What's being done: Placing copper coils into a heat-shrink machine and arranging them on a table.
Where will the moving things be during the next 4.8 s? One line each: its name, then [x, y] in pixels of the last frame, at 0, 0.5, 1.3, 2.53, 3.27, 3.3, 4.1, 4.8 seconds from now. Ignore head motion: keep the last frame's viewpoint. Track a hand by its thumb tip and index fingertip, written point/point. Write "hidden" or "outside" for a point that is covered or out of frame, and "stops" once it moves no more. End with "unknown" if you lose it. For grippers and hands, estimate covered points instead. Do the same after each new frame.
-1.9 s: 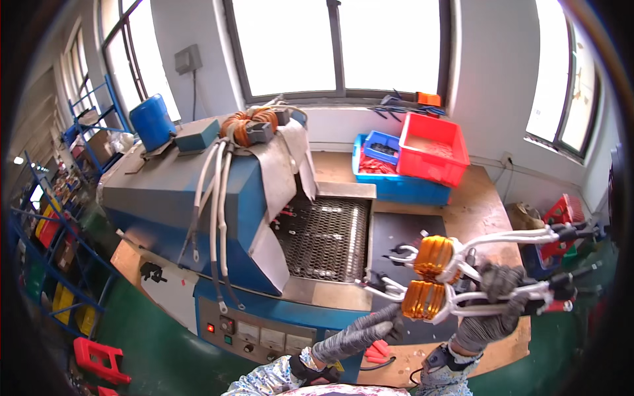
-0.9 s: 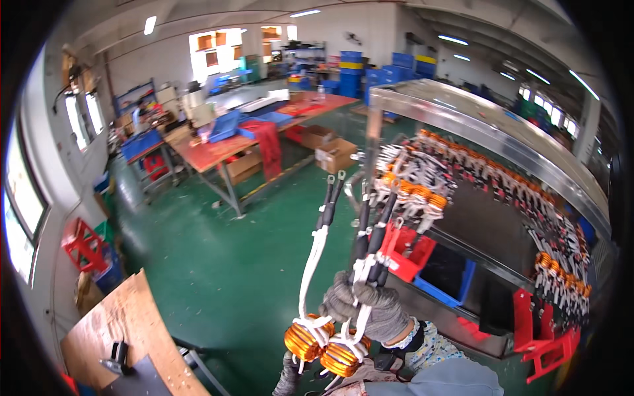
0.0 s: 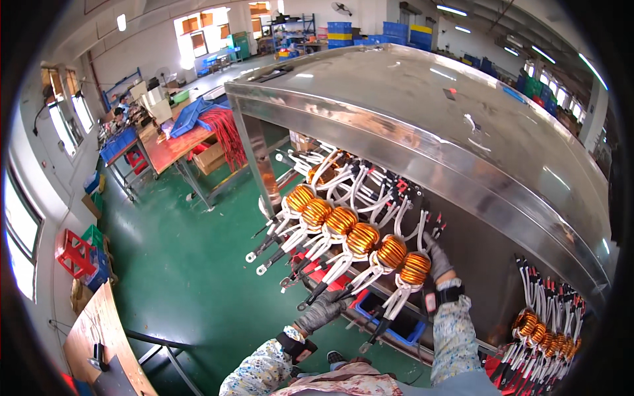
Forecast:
left hand: [351, 305]/[352, 295] [351, 314]/[352, 302] [181, 359]/[185, 349] unknown
right hand: [429, 230]/[420, 229] [427, 247]/[420, 250] [280, 333]/[277, 323] outside outside outside unknown

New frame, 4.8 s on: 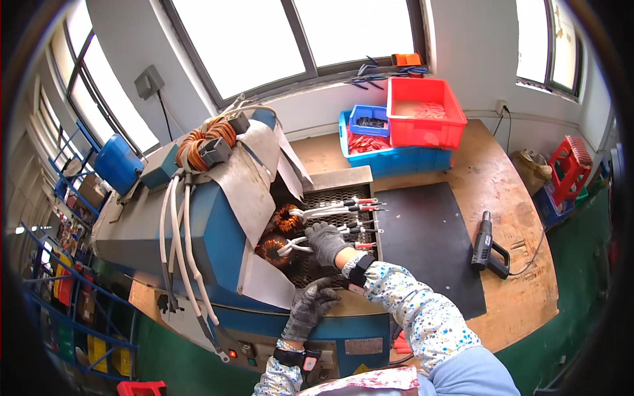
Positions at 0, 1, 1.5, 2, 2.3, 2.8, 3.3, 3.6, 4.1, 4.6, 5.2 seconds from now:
pair of copper coils with white leads: [281, 235] [303, 230] [311, 232] [323, 227] [397, 266] hidden hidden hidden hidden hidden hidden
left hand: [311, 287]/[328, 280] [316, 276]/[310, 256] [287, 272]/[295, 258] [306, 280]/[316, 264] [342, 301]/[367, 280] outside outside unknown
right hand: [315, 253]/[310, 235] [367, 259]/[368, 252] [372, 238]/[368, 229] [386, 190]/[382, 202] [530, 265]/[503, 259] unknown

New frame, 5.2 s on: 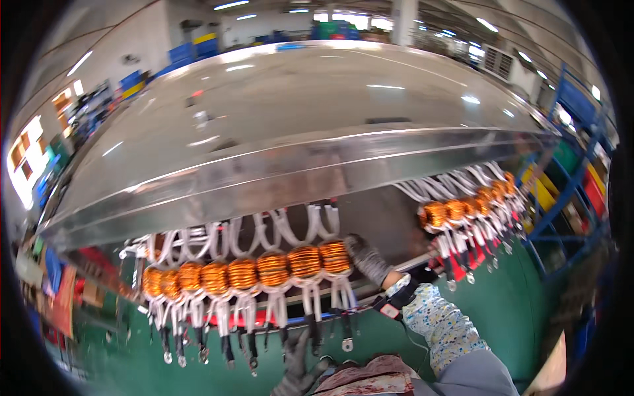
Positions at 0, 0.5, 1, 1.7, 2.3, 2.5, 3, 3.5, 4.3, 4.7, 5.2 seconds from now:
copper coil with white leads: [434, 214] [434, 214] [434, 214] [408, 232] [424, 243] [467, 259] [546, 304] [561, 326] hidden hidden hidden
copper coil with white leads: [455, 210] [455, 210] [438, 212] [423, 225] [454, 234] [494, 257] [551, 318] [571, 340] hidden hidden hidden
left hand: [326, 364]/[304, 333] [385, 348]/[386, 331] [419, 246]/[408, 235] [408, 235]/[391, 225] [435, 261]/[410, 232] [473, 277]/[457, 247] [538, 324]/[545, 294] [562, 327]/[561, 325] unknown
right hand: [338, 252]/[336, 241] [445, 225]/[439, 214] [447, 225]/[429, 198] [424, 245]/[412, 209] [441, 262]/[440, 227] [474, 286]/[475, 253] [549, 316]/[537, 312] [564, 351]/[563, 340] unknown

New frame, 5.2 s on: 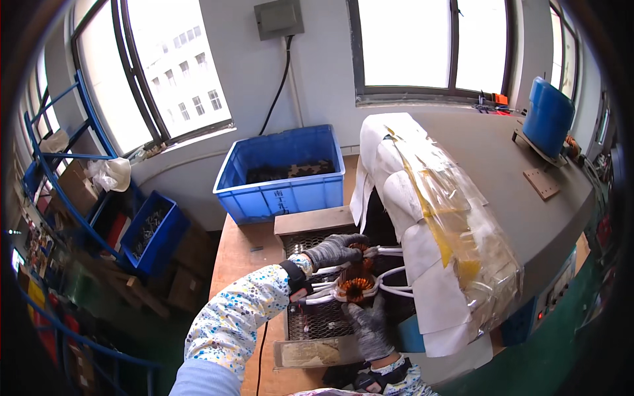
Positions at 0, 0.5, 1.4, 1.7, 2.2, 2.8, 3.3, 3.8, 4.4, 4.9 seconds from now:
copper coil with white leads: [355, 287] [369, 284] [369, 284] [369, 284] hidden hidden hidden hidden hidden hidden
left hand: [360, 255]/[366, 241] [330, 346]/[351, 319] outside/[267, 395] outside unknown
right hand: [348, 307]/[369, 283] [378, 306]/[398, 283] [322, 357]/[337, 340] outside outside unknown

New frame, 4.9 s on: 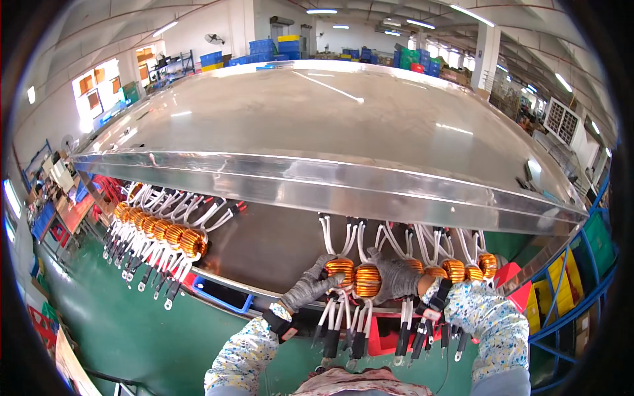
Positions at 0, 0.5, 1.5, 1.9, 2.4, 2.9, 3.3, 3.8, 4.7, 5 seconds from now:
copper coil with white leads: [339, 272] [338, 267] outside hidden hidden hidden hidden hidden hidden hidden
copper coil with white leads: [367, 280] [367, 276] [379, 395] hidden hidden hidden hidden hidden hidden hidden
left hand: [342, 278]/[341, 259] [343, 276]/[342, 256] outside unknown
right hand: [373, 302]/[372, 252] [362, 287]/[351, 271] outside/[358, 377] unknown

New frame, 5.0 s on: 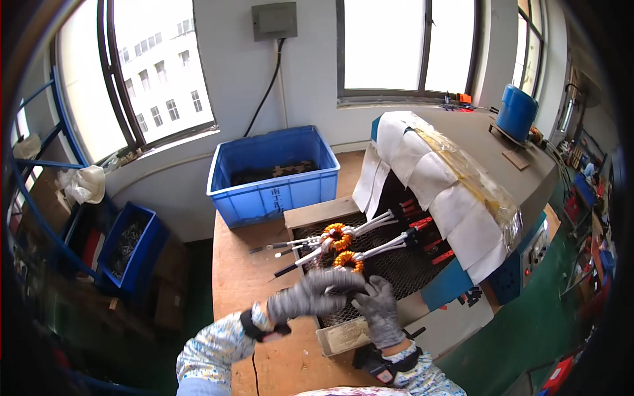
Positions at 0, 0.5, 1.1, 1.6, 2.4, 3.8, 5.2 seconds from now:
left hand: [345, 301]/[361, 284] [340, 394]/[351, 385] outside unknown
right hand: [358, 297]/[370, 279] [395, 376]/[399, 369] outside unknown

